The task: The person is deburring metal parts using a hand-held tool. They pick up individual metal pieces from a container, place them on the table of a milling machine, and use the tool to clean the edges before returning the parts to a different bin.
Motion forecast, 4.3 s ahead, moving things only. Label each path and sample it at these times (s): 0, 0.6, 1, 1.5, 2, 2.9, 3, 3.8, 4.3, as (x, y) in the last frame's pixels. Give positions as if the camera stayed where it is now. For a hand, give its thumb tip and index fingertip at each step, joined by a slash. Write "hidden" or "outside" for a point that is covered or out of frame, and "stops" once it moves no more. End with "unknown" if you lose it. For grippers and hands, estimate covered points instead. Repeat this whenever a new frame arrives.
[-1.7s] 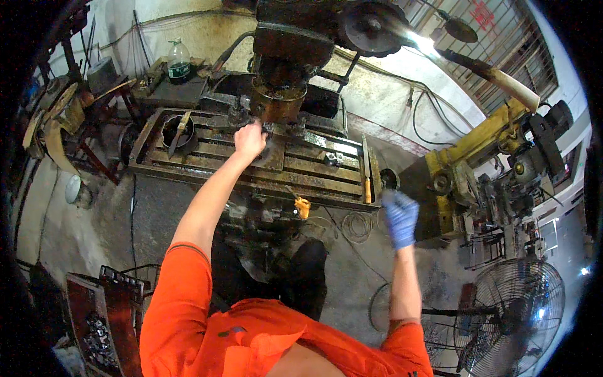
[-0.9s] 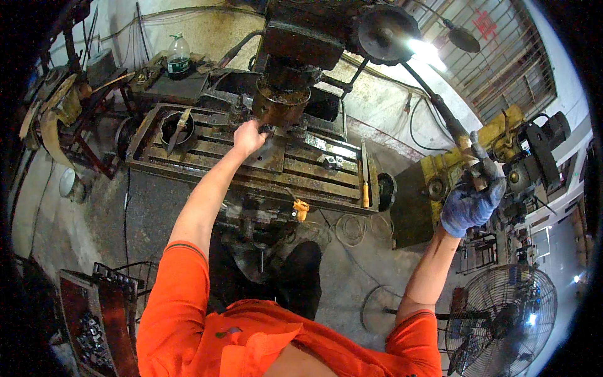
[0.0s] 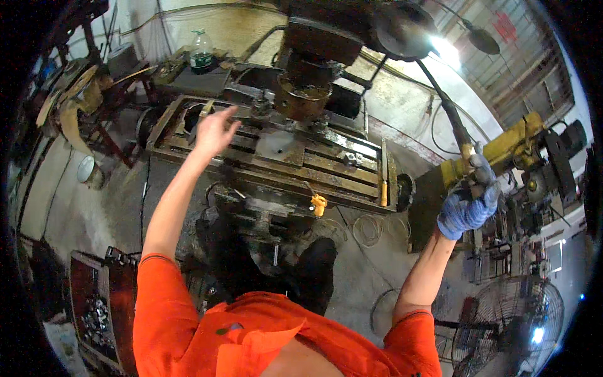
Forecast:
long machine feed lever with wrapped handle: (452, 115) (456, 114) (455, 113) (457, 113) (456, 117) (445, 121) (444, 120) (437, 122) (459, 133)
wooden-handled oil brush: (204, 112) (186, 123) (187, 121) (161, 138) (242, 130) (265, 129) (245, 125) (199, 120) (201, 122)
left hand: (239, 123)/(235, 109) (184, 128)/(186, 123) (179, 126)/(181, 122) (157, 141)/(157, 137) (223, 134)/(223, 132) (252, 133)/(252, 131) (234, 131)/(233, 129) (197, 139)/(190, 126) (82, 230)/(76, 227)
right hand: (494, 186)/(476, 168) (499, 183)/(481, 165) (499, 183)/(485, 161) (497, 179)/(483, 160) (499, 184)/(481, 167) (485, 193)/(468, 165) (483, 194)/(466, 166) (470, 195)/(452, 188) (480, 181)/(487, 171)

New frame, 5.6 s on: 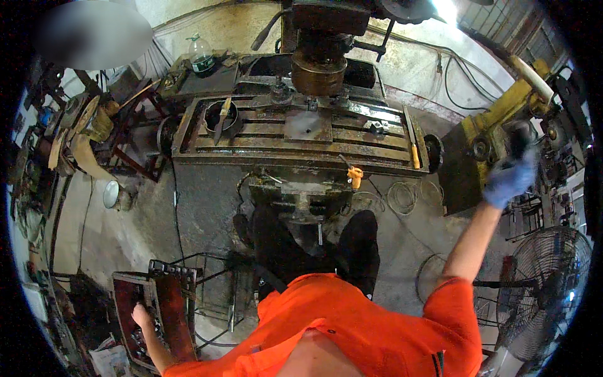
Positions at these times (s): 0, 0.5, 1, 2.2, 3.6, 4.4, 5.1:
long machine feed lever with wrapped handle: (499, 52) (499, 52) (499, 52) (499, 52) (481, 63) (476, 67) (459, 62)
yellow air gun with metal nozzle: (354, 174) (352, 174) (343, 149) (361, 162) (353, 176) stops
small metal block: hidden (107, 278) (142, 218) (304, 116) (308, 103) (307, 103) (295, 105)
left hand: (146, 308)/(142, 306) (99, 279)/(104, 277) (131, 217)/(135, 216) (301, 123)/(302, 114) (308, 107)/(298, 107) (308, 107)/(299, 102) (294, 109)/(292, 101)
right hand: (514, 144)/(513, 130) (343, 181)/(346, 179) (351, 164)/(360, 163) (352, 172)/(355, 166) (541, 126)/(525, 106) (530, 124)/(513, 104) (503, 119)/(500, 108)

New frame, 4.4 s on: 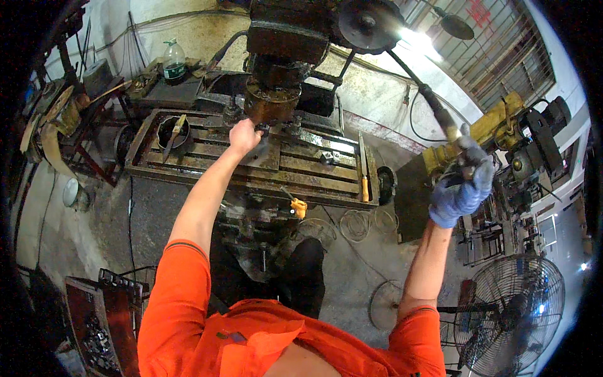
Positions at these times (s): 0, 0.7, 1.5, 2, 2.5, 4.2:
long machine feed lever with wrapped handle: (435, 105) (416, 99) (424, 102) (426, 121) (420, 114) (479, 61)
small metal block: (262, 128) (249, 130) hidden hidden (266, 128) (266, 128)
left hand: (262, 133)/(253, 127) (247, 134)/(246, 125) (85, 318)/(81, 317) (91, 298)/(87, 289) (88, 293)/(88, 295) (96, 190)/(100, 188)
right hand: (486, 165)/(469, 144) (457, 158)/(455, 147) (444, 148)/(455, 150) (444, 166)/(442, 154) (447, 168)/(445, 159) (292, 210)/(295, 210)

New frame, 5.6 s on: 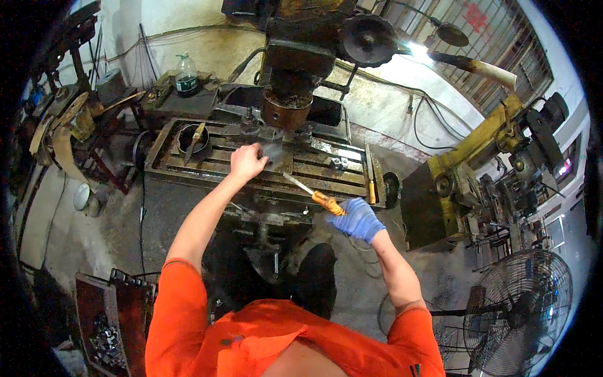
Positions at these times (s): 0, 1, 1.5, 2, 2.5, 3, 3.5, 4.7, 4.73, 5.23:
long machine feed lever with wrapped handle: (464, 63) (464, 63) (454, 80) (430, 105) (422, 111) (414, 106) (423, 117) (421, 114) (421, 118) (431, 109)
yellow air gun with metal nozzle: (323, 200) (309, 208) stops
small metal block: (264, 156) (274, 138) (271, 138) (273, 138) stops
left hand: (264, 157)/(255, 154) (275, 144)/(266, 137) (273, 142)/(263, 134) (274, 142)/(263, 137) (273, 142)/(264, 135) (207, 170)/(204, 156) (80, 287)/(73, 279) (97, 316)/(93, 318) (96, 314)/(92, 316) (97, 313)/(99, 315)
right hand: (325, 215)/(338, 214) (367, 210)/(369, 205) (510, 115)/(494, 93) (474, 148)/(462, 138) (458, 160)/(452, 147) (441, 156)/(441, 151) (434, 156)/(449, 150) (441, 156)/(447, 151) (443, 158)/(449, 153) (476, 150)/(469, 142)

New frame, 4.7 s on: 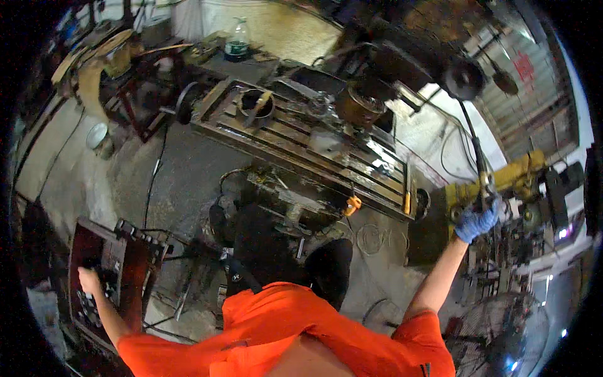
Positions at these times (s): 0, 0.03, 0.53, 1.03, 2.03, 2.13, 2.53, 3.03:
long machine feed lever with wrapped handle: (478, 151) (478, 155) (486, 150) (501, 140) hidden hidden hidden hidden
yellow air gun with metal nozzle: (352, 204) (352, 204) (352, 204) (352, 204) (352, 199) (384, 201) (356, 165) (370, 164)
small metal block: hidden hidden hidden hidden (110, 171) (115, 169) (149, 170) (226, 157)
left hand: (90, 266)/(85, 267) (90, 264)/(84, 265) (90, 262)/(92, 265) (88, 268)/(86, 269) (101, 167)/(103, 167) (106, 164)/(109, 164) (137, 163)/(140, 163) (221, 149)/(224, 147)
right hand: (483, 190)/(488, 187) (484, 192)/(490, 189) (510, 194)/(507, 186) (525, 170)/(533, 163) (335, 207)/(343, 205) (362, 204)/(372, 199) (353, 180)/(356, 181) (359, 176)/(363, 182)

